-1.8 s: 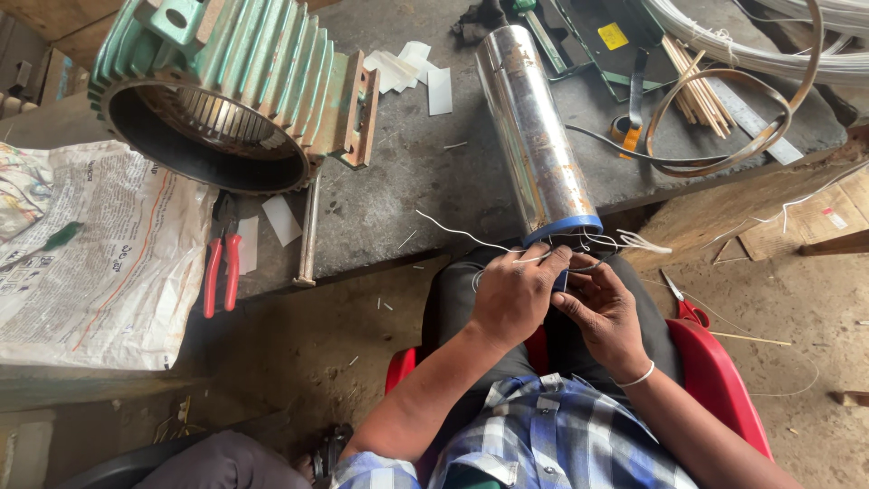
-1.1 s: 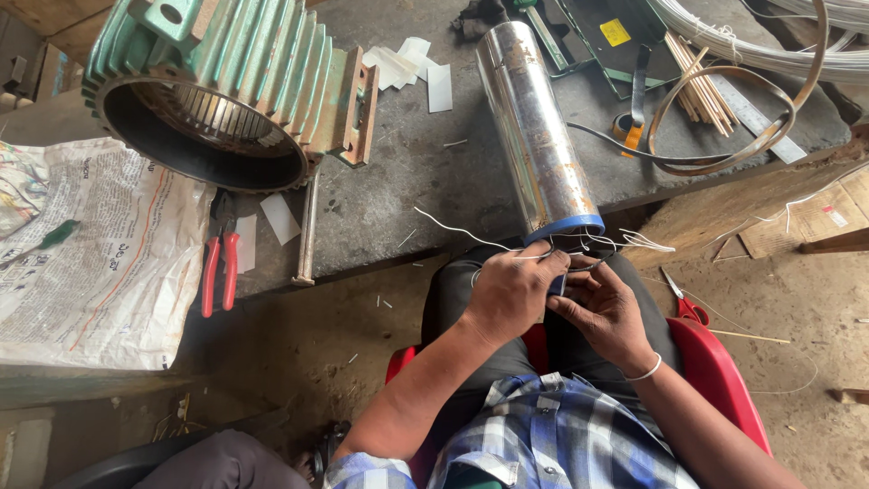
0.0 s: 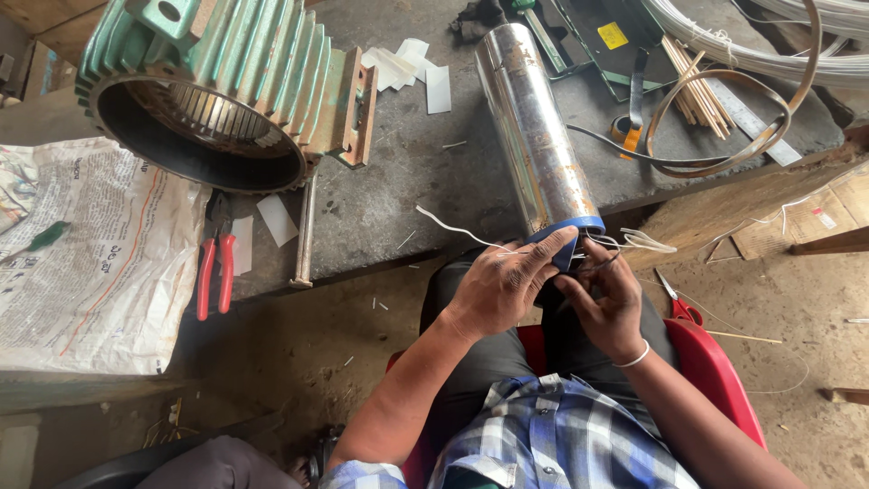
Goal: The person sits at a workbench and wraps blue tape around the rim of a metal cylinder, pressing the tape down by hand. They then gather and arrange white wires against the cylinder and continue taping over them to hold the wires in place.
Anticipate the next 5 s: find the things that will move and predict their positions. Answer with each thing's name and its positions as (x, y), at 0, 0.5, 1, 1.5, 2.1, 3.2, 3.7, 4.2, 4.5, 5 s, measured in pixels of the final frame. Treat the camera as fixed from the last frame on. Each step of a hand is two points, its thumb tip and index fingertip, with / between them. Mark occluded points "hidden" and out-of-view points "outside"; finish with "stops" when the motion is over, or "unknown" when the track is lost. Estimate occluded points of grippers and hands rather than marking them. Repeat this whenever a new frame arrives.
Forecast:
blue tape roll: (563, 253) (554, 258) (551, 259) (547, 261) (558, 261) (563, 295) (563, 263) (556, 292) (566, 265) (569, 279)
bunch of white lead wires: (549, 253) (564, 251) (570, 251) (571, 248) (557, 253) stops
left hand: (555, 269)/(571, 226) (562, 283)/(566, 239) (561, 288)/(562, 245) (556, 282)/(553, 254) (548, 279)/(575, 242) (545, 269)/(549, 239) (559, 274)/(563, 226) (551, 273)/(548, 243) (548, 272)/(553, 241) (560, 276)/(552, 263)
right hand: (561, 281)/(581, 242) (584, 256)/(599, 241) (577, 231)/(606, 229) (558, 236)/(597, 211) (591, 256)/(618, 233) (573, 309)/(556, 264) (558, 291)/(568, 278) (558, 309)/(556, 273) (579, 305)/(579, 264) (567, 301)/(579, 275)

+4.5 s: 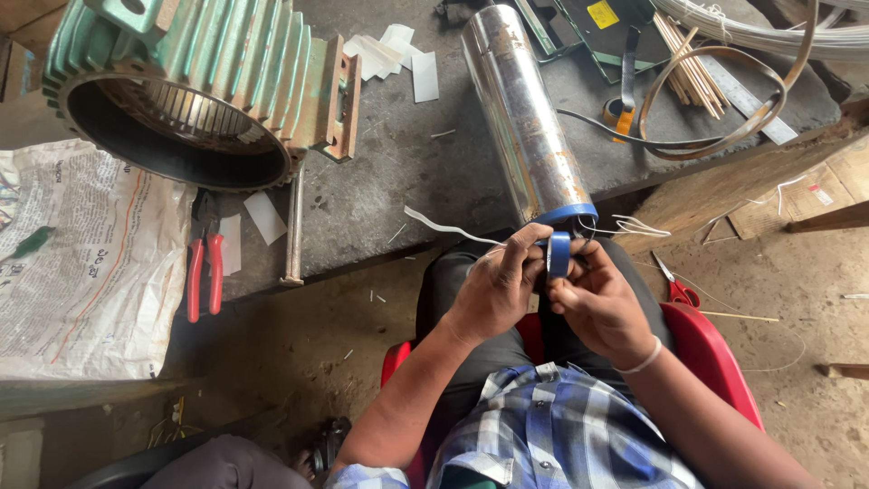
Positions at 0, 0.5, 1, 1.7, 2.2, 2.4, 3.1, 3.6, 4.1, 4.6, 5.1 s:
blue tape roll: (558, 254) (561, 268) (566, 273) (557, 258) (559, 273) (562, 285) (566, 248) (561, 249) (562, 272) (565, 283) (563, 266)
left hand: (540, 262)/(544, 231) (552, 266)/(544, 253) (555, 265)/(551, 254) (551, 268)/(547, 259) stops
right hand: (572, 294)/(571, 252) (560, 290)/(572, 264) (557, 293)/(568, 257) (554, 285)/(562, 269) (554, 287)/(560, 259) (560, 295)/(558, 258) (561, 291)/(572, 263) (595, 258)/(584, 251) (558, 299)/(565, 253) (569, 305)/(566, 256) (556, 294)/(570, 281)

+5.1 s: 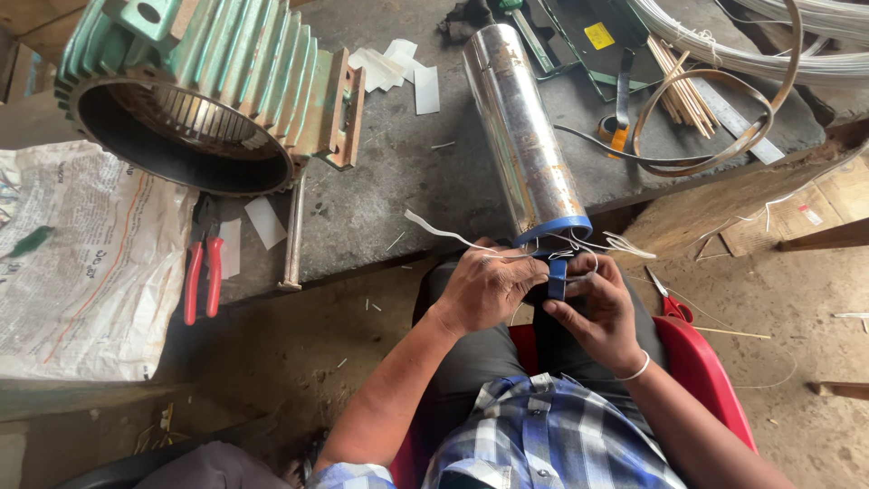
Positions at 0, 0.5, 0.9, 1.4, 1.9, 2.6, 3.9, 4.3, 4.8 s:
blue tape roll: (557, 278) (556, 284) (557, 255) (558, 269) (554, 282) (552, 259) (555, 249) (561, 283) (567, 284)
right hand: (550, 306)/(563, 293) (549, 307)/(553, 272) (557, 281)/(572, 273) (576, 278)/(567, 252) (543, 304)/(546, 258) (569, 284)/(576, 264) (558, 269)/(567, 269) (558, 302)/(558, 261) (574, 306)/(569, 266)

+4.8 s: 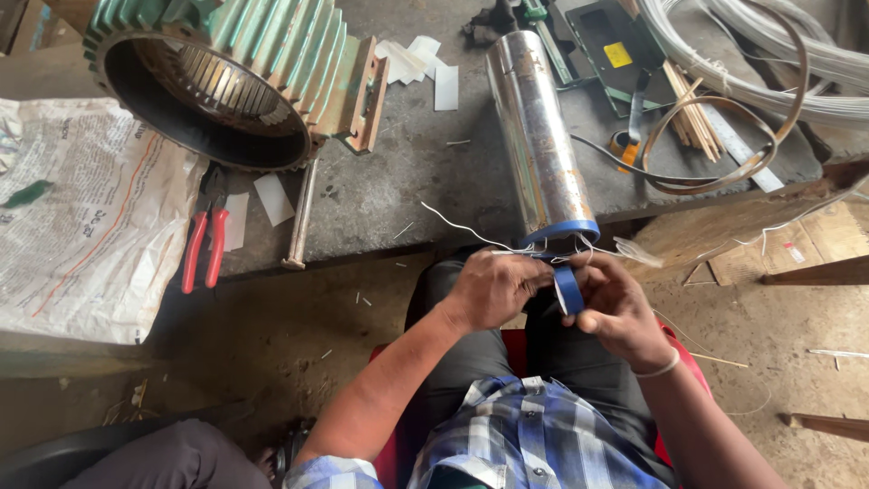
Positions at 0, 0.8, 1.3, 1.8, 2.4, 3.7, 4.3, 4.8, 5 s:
blue tape roll: (568, 289) (566, 290) (576, 299) (567, 282) (581, 298) (564, 264) (574, 287) (583, 296) (579, 275)
left hand: (549, 281)/(551, 275) (557, 289)/(550, 274) (551, 281)/(552, 278) (556, 289)/(550, 284) (561, 281)/(558, 278) (564, 295)/(562, 291) (567, 275)/(552, 280) (566, 290)/(565, 286) (561, 279)/(559, 281)
right hand: (573, 311)/(571, 272) (568, 315)/(567, 272) (577, 311)/(569, 270) (570, 306)/(578, 286) (591, 311)/(578, 269) (573, 264)/(583, 272) (573, 311)/(573, 267) (589, 276)/(592, 264) (593, 268)/(585, 255)

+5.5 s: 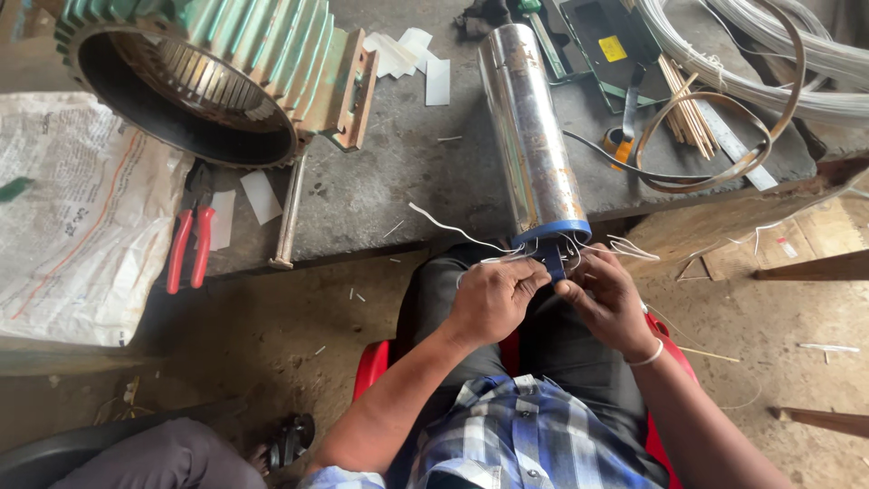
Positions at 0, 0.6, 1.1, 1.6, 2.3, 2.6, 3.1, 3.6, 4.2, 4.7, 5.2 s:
blue tape roll: (553, 261) (562, 283) (556, 256) (555, 260) (562, 285) (569, 294) (555, 275) (556, 288) (553, 295) (550, 281) (548, 273)
left hand: (547, 274)/(545, 274) (549, 276)/(549, 274) (553, 288)/(549, 287) (553, 281)/(543, 283) (552, 276)/(550, 281) (546, 285)/(545, 282) (548, 285)/(545, 285) (548, 279)/(538, 295) (542, 290)/(544, 285) (541, 293)/(533, 294) (548, 287)/(544, 289)
right hand: (561, 289)/(564, 272) (555, 305)/(553, 268) (561, 274)/(570, 257) (565, 291)/(571, 263) (558, 302)/(555, 271) (583, 304)/(564, 272) (559, 301)/(567, 292) (551, 314)/(545, 267) (582, 307)/(562, 271) (579, 301)/(555, 262) (552, 297)/(568, 286)

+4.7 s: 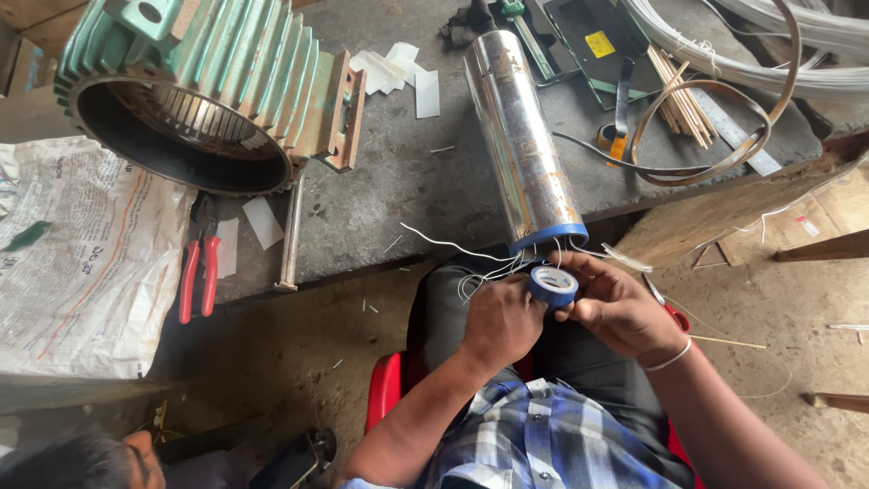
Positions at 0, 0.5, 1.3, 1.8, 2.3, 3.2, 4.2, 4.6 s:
blue tape roll: (553, 285) (552, 276) (561, 291) (560, 274) (576, 234) (586, 203) (579, 339) (563, 330)
bunch of white lead wires: (516, 266) (517, 264) (516, 265) (517, 259) (523, 236) (520, 233) (523, 261) (523, 261)
left hand: (546, 297)/(538, 298) (551, 291)/(548, 294) (550, 295)/(546, 292) (547, 279)/(544, 272) (553, 235)/(549, 241) (562, 246)/(568, 236) (568, 338)/(561, 304) (570, 341)/(552, 316)
right hand: (583, 304)/(557, 265) (558, 300)/(574, 287) (595, 307)/(557, 273) (567, 293)/(564, 287) (569, 288)/(552, 262) (576, 231)/(579, 217) (600, 334)/(568, 325) (580, 337)/(561, 304)

